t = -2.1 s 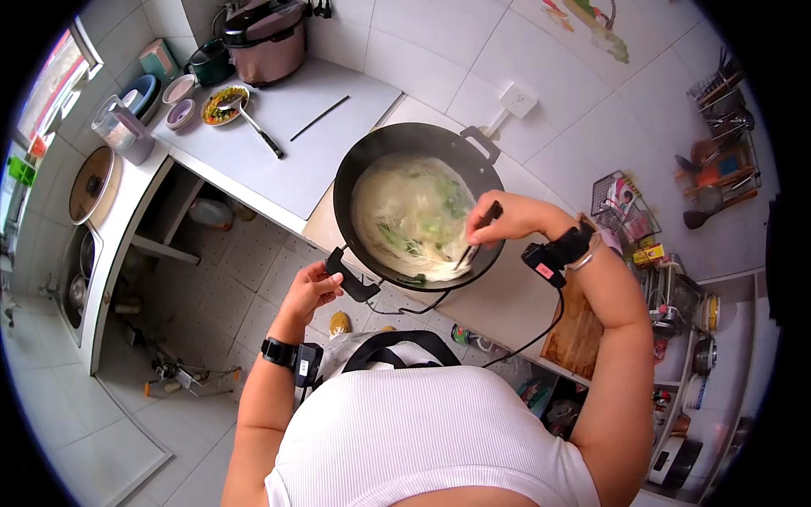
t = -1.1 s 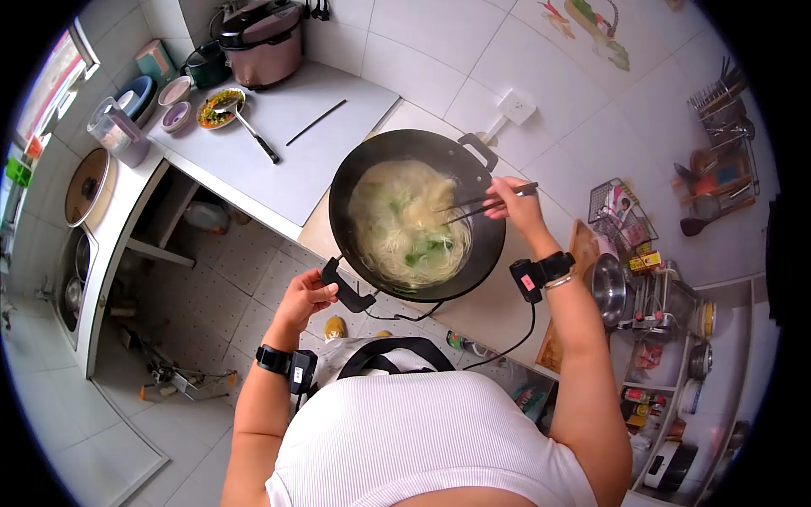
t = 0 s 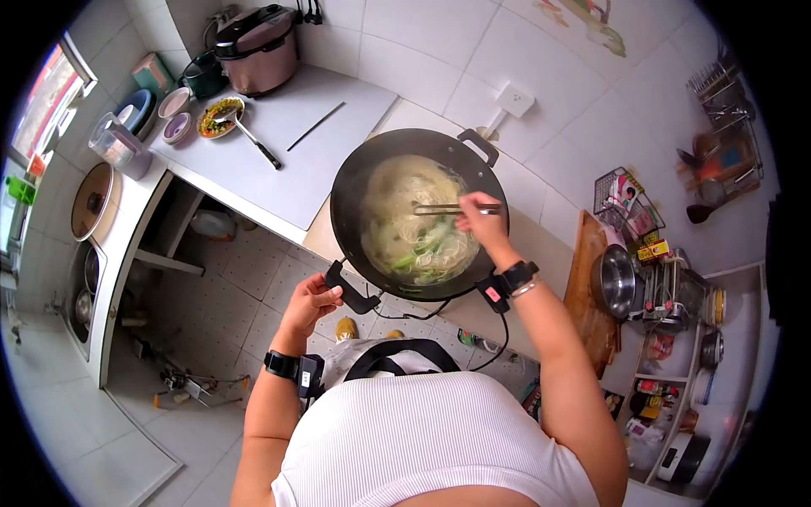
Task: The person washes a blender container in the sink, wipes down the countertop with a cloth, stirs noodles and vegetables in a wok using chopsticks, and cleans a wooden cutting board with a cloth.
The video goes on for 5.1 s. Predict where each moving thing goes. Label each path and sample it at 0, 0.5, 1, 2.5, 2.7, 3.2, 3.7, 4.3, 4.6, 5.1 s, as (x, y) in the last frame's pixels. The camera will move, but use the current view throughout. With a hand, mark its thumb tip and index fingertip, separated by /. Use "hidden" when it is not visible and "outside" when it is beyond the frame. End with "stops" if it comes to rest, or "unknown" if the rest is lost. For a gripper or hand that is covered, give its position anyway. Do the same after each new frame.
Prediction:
pair of dark chopsticks: (456, 209) (472, 218) (454, 211) (504, 211) (475, 215) (451, 259) (477, 245) (471, 247) (486, 241) (545, 321)
right hand: (472, 195)/(468, 204) (473, 211)/(469, 219) (451, 201)/(449, 210) (506, 194)/(503, 207) (480, 206)/(478, 217) (462, 244)/(460, 256) (494, 228)/(491, 239) (460, 240)/(460, 248) (499, 240)/(497, 249) (565, 312)/(556, 313)

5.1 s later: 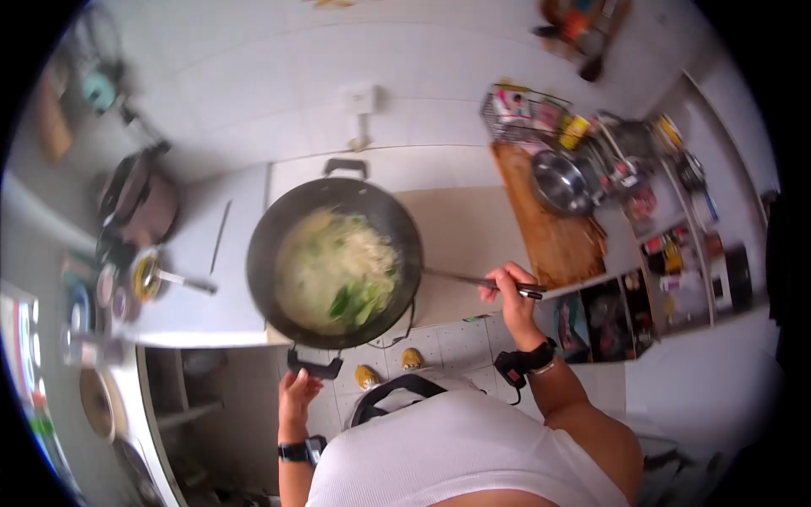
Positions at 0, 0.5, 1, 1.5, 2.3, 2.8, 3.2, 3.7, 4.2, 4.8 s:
pair of dark chopsticks: (484, 283) (454, 271) stops
large stainless steel bowl: (563, 181) (563, 181) (563, 181) (563, 181) (554, 176) (571, 205) (569, 220) (559, 223) (543, 236) (536, 239)
pink plastic scoop: hidden hidden hidden hidden hidden (535, 155) (535, 155) (535, 155) (524, 158) (545, 184)
cleaver with wooden handle: hidden hidden hidden (577, 204) (577, 204) (568, 193) (561, 191) stops
left hand: (298, 375)/(303, 378) (294, 373)/(301, 381) (324, 382)/(331, 380) (485, 339)/(481, 342) (541, 201)/(540, 206) (556, 244)/(558, 246) (557, 260)/(560, 262) (548, 257)/(551, 259) (540, 286)/(543, 284) (533, 282)/(537, 282)
right hand: (492, 265)/(486, 271) (459, 289)/(455, 279) (495, 347)/(492, 340) (573, 373)/(573, 369) (610, 293)/(608, 291) (593, 218)/(593, 213) (581, 212)/(581, 207) (594, 217)/(591, 215) (541, 170)/(542, 164) (566, 207)/(568, 207)

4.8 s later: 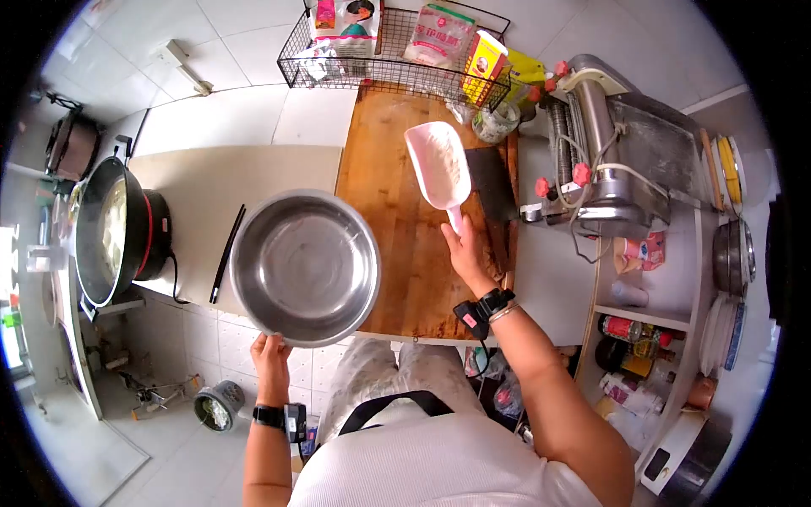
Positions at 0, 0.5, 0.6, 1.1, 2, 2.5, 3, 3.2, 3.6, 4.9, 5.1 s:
large stainless steel bowl: (304, 267) (356, 252) (370, 258) (320, 257) (252, 218) stops
pink plastic scoop: (440, 170) (415, 256) (390, 263) (252, 214) stops
cleaver with wooden handle: (492, 188) (492, 188) (492, 188) (492, 188) (492, 188) (492, 188) (492, 188) (492, 188) (492, 188) (541, 267) (545, 266)
small glass jar with spoon: (497, 120) (497, 120) (497, 120) (497, 120) (492, 120) (483, 141) (555, 301) (572, 288) (584, 288) stops
left hand: (282, 324)/(285, 328) (316, 310)/(322, 311) (323, 310)/(329, 312) (285, 317)/(288, 316) (252, 284)/(265, 279) (291, 321)/(293, 316) (355, 287)/(333, 251) (368, 284)/(349, 242) (372, 288)/(359, 241) stops
right hand: (445, 225)/(457, 226) (452, 301)/(458, 283) (432, 300)/(435, 280) (439, 231)/(440, 210) (472, 137)/(515, 124) (467, 146)/(510, 137) (539, 308)/(575, 291) (557, 290)/(590, 284) (531, 282)/(551, 270) (520, 303)/(532, 300) (490, 279)/(498, 275)

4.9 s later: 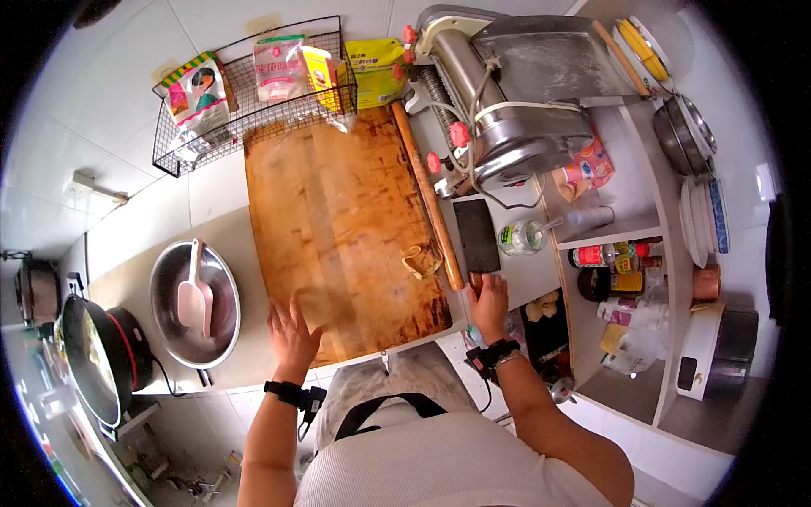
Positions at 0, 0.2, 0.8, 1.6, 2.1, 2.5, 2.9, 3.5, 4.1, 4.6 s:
tan looped band: (421, 261) (416, 260) (488, 253) hidden hidden hidden (492, 261) stops
yellow spouted pouch: (374, 71) (374, 71) (374, 71) (367, 49) (362, 99) (395, 167) (519, 309) (553, 270) stops
large wooden cutting board: (342, 234) (342, 234) (342, 234) (342, 234) (342, 234) (342, 234) (342, 234) (345, 235) (346, 247) (352, 270)
left hand: (320, 323)/(293, 289) (319, 324)/(292, 289) (318, 323)/(289, 290) (321, 322)/(291, 289) (321, 323)/(293, 289) (321, 322)/(293, 291) (322, 324)/(295, 292) (308, 345)/(275, 329) (314, 358)/(290, 351) (313, 368)/(303, 371)
right hand: (469, 281)/(480, 274) (425, 272)/(431, 265) (466, 258)/(471, 240) (363, 55)/(358, 36) (386, 103)/(381, 98) (420, 198)/(416, 193) (558, 324)/(558, 324) (490, 309)/(491, 288) (433, 319)/(452, 304) (446, 333)/(463, 321)

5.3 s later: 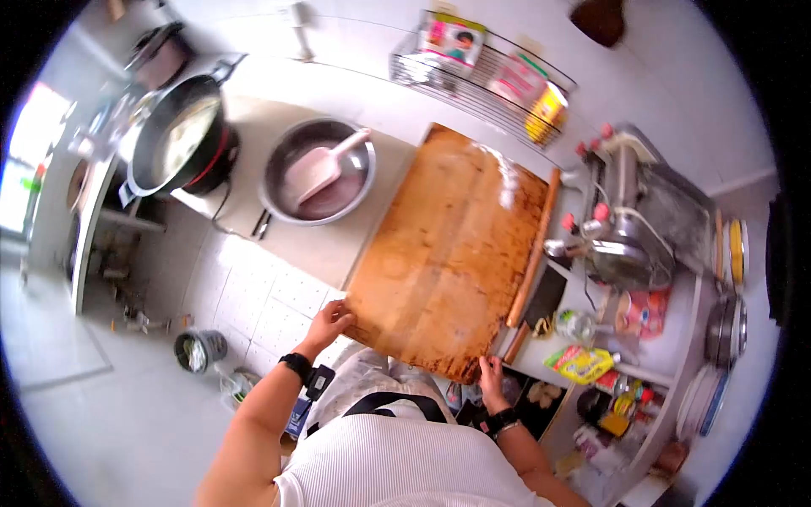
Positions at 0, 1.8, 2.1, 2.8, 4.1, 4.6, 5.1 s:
large wooden cutting board: (444, 251) hidden hidden (444, 270) (444, 270) (454, 253) (443, 254)
grey-beige cleaning cloth: hidden (19, 244) (27, 238) (29, 210) (342, 324) (524, 225) (485, 327)
left hand: (358, 314)/(351, 299) (34, 259)/(35, 262) (35, 244)/(36, 244) (31, 213)/(36, 205) (348, 301)/(345, 307) (356, 306)/(359, 309) (350, 299)/(355, 306)
right hand: (483, 361)/(486, 361) (142, 192)/(142, 192) (185, 250)/(188, 249) (166, 290)/(165, 291) (393, 354)/(407, 340) (542, 238)/(544, 229) (498, 336)/(502, 332)

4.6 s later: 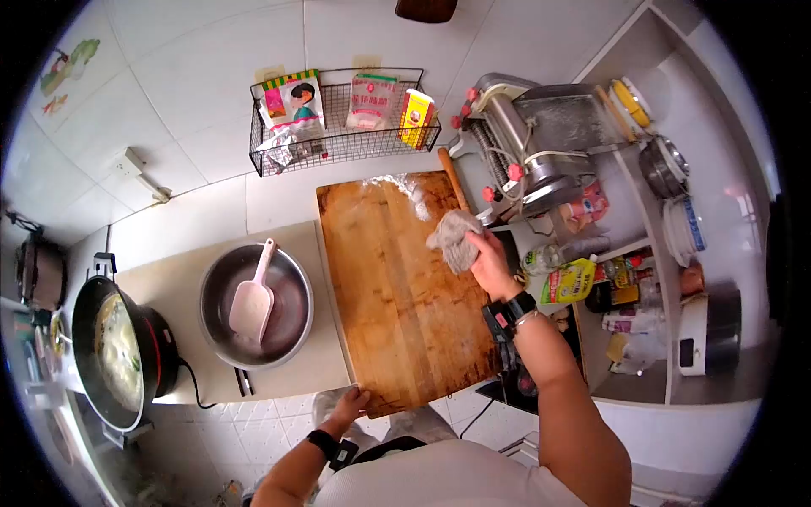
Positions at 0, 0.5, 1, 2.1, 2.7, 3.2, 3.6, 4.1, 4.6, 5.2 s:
large wooden cutting board: (405, 289) (398, 298) (407, 298) (414, 333) (320, 503) outside outside outside outside outside
wooden rolling pin: (461, 200) (465, 224) (473, 228) stops
grey-beige cleaning cloth: (455, 238) (478, 326) (485, 356) (500, 399) (426, 505) outside outside outside outside outside
left hand: (366, 389)/(368, 387) (356, 389)/(364, 389) (351, 387)/(359, 397) (339, 437)/(349, 450) outside outside unknown
right hand: (471, 229)/(466, 218) (488, 318)/(488, 311) (482, 348)/(491, 338) (489, 394)/(483, 378) (403, 487)/(390, 469) (361, 504)/(347, 495) outside/(330, 503) outside outside/(313, 502) outside

